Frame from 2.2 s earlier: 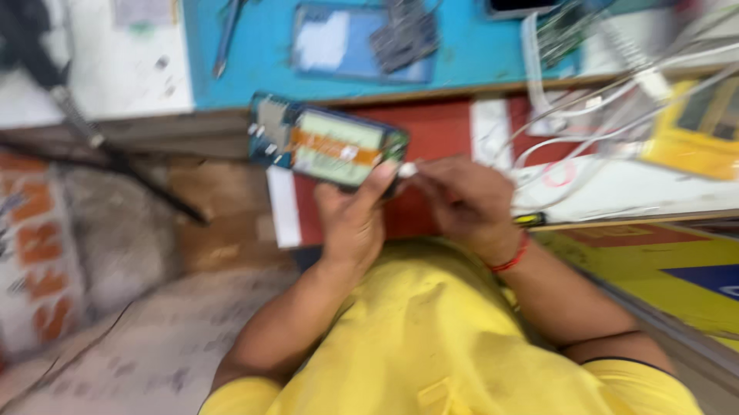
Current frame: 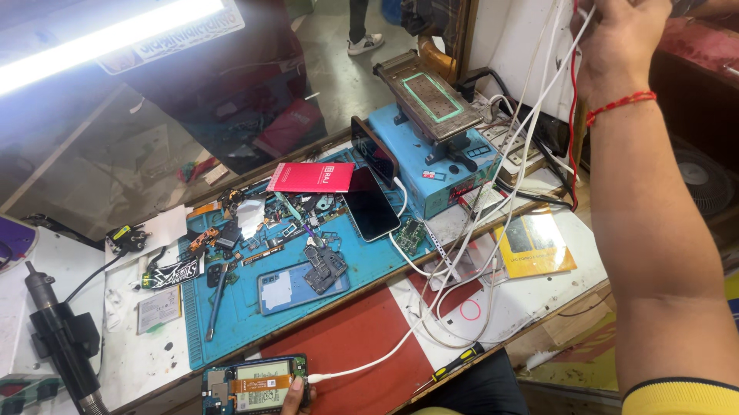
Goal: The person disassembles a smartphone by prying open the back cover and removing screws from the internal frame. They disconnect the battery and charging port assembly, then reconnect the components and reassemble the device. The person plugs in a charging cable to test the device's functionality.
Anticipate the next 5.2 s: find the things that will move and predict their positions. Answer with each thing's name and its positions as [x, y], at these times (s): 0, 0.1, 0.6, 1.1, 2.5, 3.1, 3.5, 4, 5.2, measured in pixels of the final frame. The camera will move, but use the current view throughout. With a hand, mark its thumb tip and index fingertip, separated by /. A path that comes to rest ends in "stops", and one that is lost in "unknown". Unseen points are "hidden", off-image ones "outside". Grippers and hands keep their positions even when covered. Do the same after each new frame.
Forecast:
smartphone with back cover removed: [254, 386] [254, 386] [269, 381] [288, 372] [298, 365] [305, 361] [297, 345] [310, 368] [325, 341]
white charging cable: [375, 362] [375, 362] [375, 362] [439, 344] [412, 387] [370, 340] [334, 330] [373, 331] [397, 356]
left hand: [303, 364]/[285, 354] [306, 364]/[288, 354] [316, 366]/[297, 354] [338, 363]/[317, 352] [342, 362]/[327, 349] [338, 357]/[332, 346] [326, 343]/[339, 337] [333, 357]/[345, 351] [310, 361]/[304, 358]

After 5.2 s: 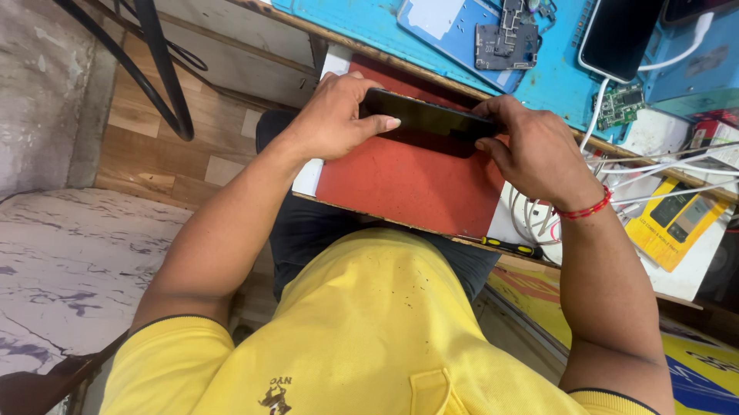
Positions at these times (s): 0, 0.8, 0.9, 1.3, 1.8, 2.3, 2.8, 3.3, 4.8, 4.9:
smartphone with back cover removed: [427, 123] [427, 122] [425, 121] [425, 127] [421, 140] stops
white charging cable: [517, 217] [522, 202] [520, 204] [519, 210] [523, 220] [537, 231] stops
left hand: [393, 125]/[383, 115] [390, 122]/[383, 110] [390, 121]/[382, 108] [393, 126]/[388, 114] [388, 132]/[398, 123] stops
right hand: [481, 143]/[481, 112] [499, 146]/[497, 115] [499, 144]/[496, 116] [483, 152]/[484, 119] [477, 168]/[472, 130] [476, 169]/[480, 129] [475, 165]/[481, 124] [474, 167]/[480, 128] [474, 172]/[473, 133] [474, 172]/[474, 134]

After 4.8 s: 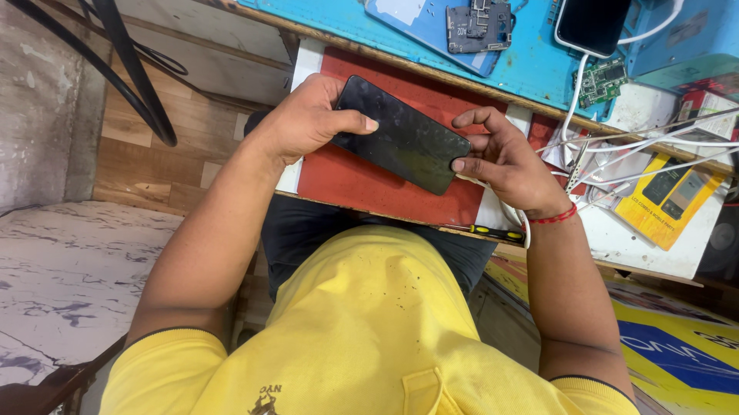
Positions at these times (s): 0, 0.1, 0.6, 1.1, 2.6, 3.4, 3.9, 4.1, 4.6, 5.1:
smartphone with back cover removed: [402, 135] [402, 135] [404, 135] [406, 134] [367, 119] [373, 120] [413, 152] [432, 169] [434, 176] [437, 173]
white charging cable: [525, 226] [525, 226] [526, 228] [519, 238] [447, 185] [482, 164] [487, 186] [472, 189] [476, 180] [518, 157]
left hand: [370, 125]/[379, 117] [369, 125]/[379, 117] [371, 129]/[376, 122] [375, 132]/[376, 121] [416, 161]/[410, 144] [421, 174]/[422, 153] [421, 209]/[426, 184] [415, 220]/[427, 194] stops
right hand: [459, 165]/[456, 126] [459, 165]/[456, 126] [458, 170]/[461, 128] [459, 172]/[461, 158] [433, 175]/[444, 173] [444, 166]/[455, 149] [451, 175]/[460, 172] [434, 180]/[439, 171] [445, 181]/[455, 174] [459, 172]/[500, 113]

